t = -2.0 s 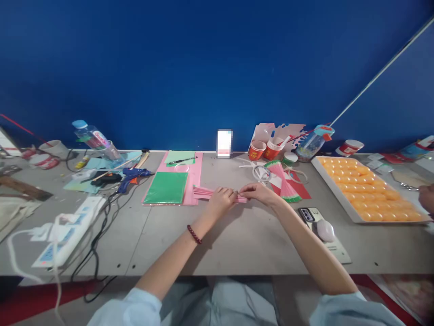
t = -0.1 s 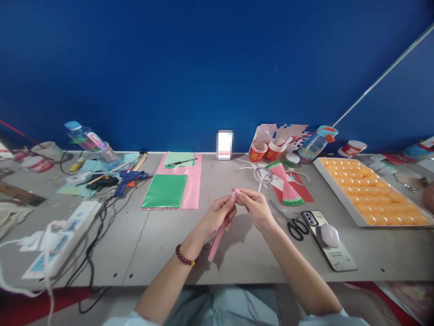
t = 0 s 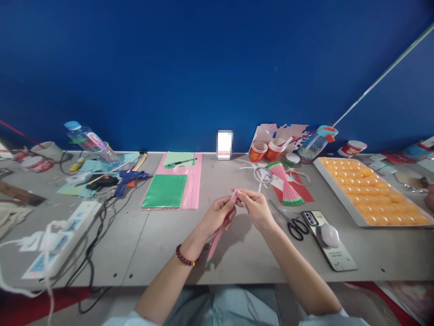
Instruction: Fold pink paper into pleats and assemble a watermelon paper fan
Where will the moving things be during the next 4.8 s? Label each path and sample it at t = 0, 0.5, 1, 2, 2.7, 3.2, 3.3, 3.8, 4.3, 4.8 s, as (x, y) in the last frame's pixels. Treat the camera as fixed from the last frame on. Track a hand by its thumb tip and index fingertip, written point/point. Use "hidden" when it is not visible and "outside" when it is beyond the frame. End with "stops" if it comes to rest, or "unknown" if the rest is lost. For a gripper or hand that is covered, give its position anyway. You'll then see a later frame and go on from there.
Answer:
pleated pink paper with green edges: (222, 227) (222, 227) (220, 231) (223, 224) (222, 224) (224, 220) (224, 220) (227, 217) (227, 217) (233, 210)
left hand: (236, 197)/(241, 207) (236, 197)/(243, 203) (237, 198)/(243, 207) (238, 201)/(245, 205) (237, 200)/(243, 207) (239, 201)/(243, 208) (238, 200)/(242, 206) (238, 201)/(244, 205) (240, 203)/(246, 206) (241, 206)/(242, 212)
right hand: (238, 192)/(231, 192) (238, 191)/(232, 193) (235, 193)/(232, 194) (240, 189)/(238, 191) (240, 189)/(234, 190) (242, 187)/(240, 184) (240, 190)/(237, 183) (240, 189)/(238, 194) (240, 189)/(240, 195) (246, 186)/(244, 191)

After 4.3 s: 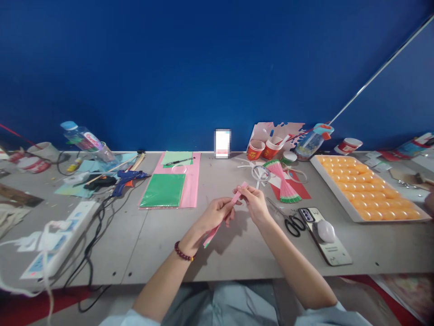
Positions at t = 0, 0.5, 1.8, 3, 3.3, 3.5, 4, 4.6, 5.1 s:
pleated pink paper with green edges: (225, 215) (231, 208) (236, 200) (240, 192) (241, 192) stops
right hand: (238, 187)/(237, 193) (243, 184)/(242, 189) (243, 183)/(239, 186) (237, 187)/(233, 192) (237, 186)/(233, 191) (237, 186)/(232, 190) (232, 191)/(229, 188) (233, 190)/(232, 193) (233, 190)/(232, 194)

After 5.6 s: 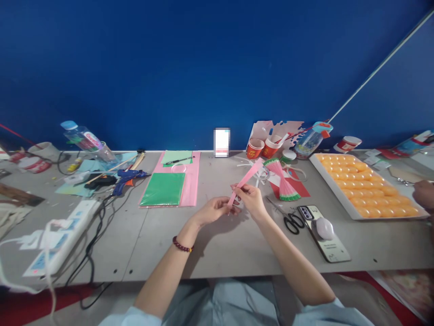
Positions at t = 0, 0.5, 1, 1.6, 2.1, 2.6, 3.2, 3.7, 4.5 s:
pleated pink paper with green edges: (239, 186) (239, 186) (240, 184) (243, 195) (234, 201) (228, 198) stops
pleated pink paper with green edges: (283, 179) (283, 179) (283, 179) (283, 179) (283, 179) (283, 179) (283, 179) (282, 179) (238, 190)
left hand: (236, 204)/(240, 206) (238, 210)/(245, 204) (238, 213)/(245, 199) (238, 227)/(245, 219) (237, 204)/(237, 204) (237, 201)/(234, 198) (230, 198)/(231, 197) (230, 197)/(229, 195) (231, 196)/(228, 197)
right hand: (234, 187)/(231, 188) (235, 186)/(232, 188) (234, 186)/(232, 187) (249, 176)/(242, 180) (241, 179)/(235, 177) (234, 185)/(235, 177) (255, 177)/(252, 174) (281, 177)/(283, 177) (239, 186)/(238, 188)

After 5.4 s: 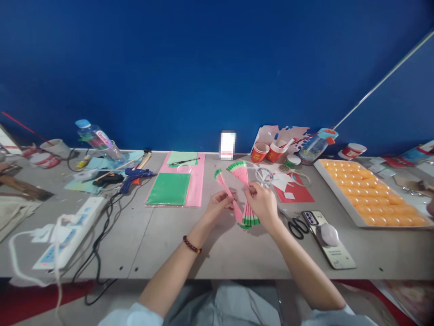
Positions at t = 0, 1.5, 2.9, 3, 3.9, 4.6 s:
pleated pink paper with green edges: (248, 191) (236, 192) (242, 190) stops
right hand: (248, 190)/(246, 190) (235, 191)/(233, 190) (240, 187)/(243, 186) (243, 185)/(245, 184) (246, 183)/(247, 181) (243, 185)/(245, 184)

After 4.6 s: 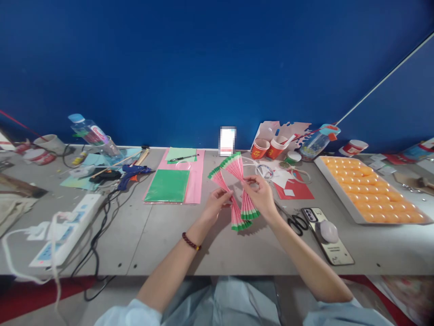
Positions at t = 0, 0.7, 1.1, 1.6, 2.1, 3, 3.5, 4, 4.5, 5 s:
pleated pink paper with green edges: (243, 185) (235, 192) (234, 193) (232, 192) (234, 193) (228, 189) (236, 195) stops
left hand: (233, 191)/(231, 195) (234, 192)/(234, 193) (233, 193)/(233, 195) (232, 192)/(231, 195) (234, 192)/(231, 197) (228, 188)/(227, 193) (236, 195)/(235, 197) (238, 196)/(239, 194) (238, 198)/(239, 198) (235, 196)/(228, 196)
right hand: (243, 182)/(245, 181) (236, 191)/(234, 190) (237, 196)/(230, 192) (236, 204)/(229, 190) (247, 206)/(230, 192) (249, 220)/(236, 206) (239, 198)/(238, 199) (238, 196)/(238, 197) (237, 199)/(233, 199) (236, 198)/(238, 199)

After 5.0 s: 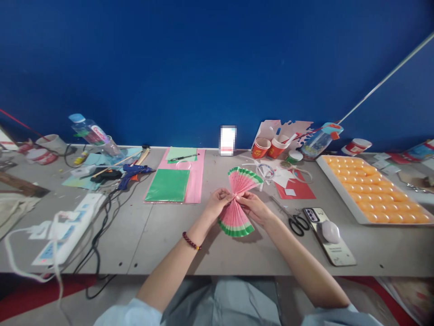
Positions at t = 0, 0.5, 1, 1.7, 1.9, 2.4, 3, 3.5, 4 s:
pleated pink paper with green edges: (234, 197) (233, 197) (237, 199) (233, 202) (233, 201) (234, 203) (223, 194) stops
pleated pink paper with green edges: (237, 197) (237, 197) (240, 199) (237, 202) (236, 201) (237, 203) (227, 194) stops
left hand: (236, 196)/(229, 196) (237, 196)/(232, 196) (240, 200)/(235, 199) (237, 198)/(237, 198) (237, 197)/(235, 199) (238, 197)/(236, 199) (228, 188)/(224, 192) stops
right hand: (237, 198)/(238, 199) (236, 197)/(237, 198) (237, 201)/(236, 202) (235, 204)/(235, 206) (235, 206)/(233, 204) (235, 207)/(235, 205) (227, 216)/(226, 195) (238, 215)/(227, 194) (243, 217)/(227, 196)

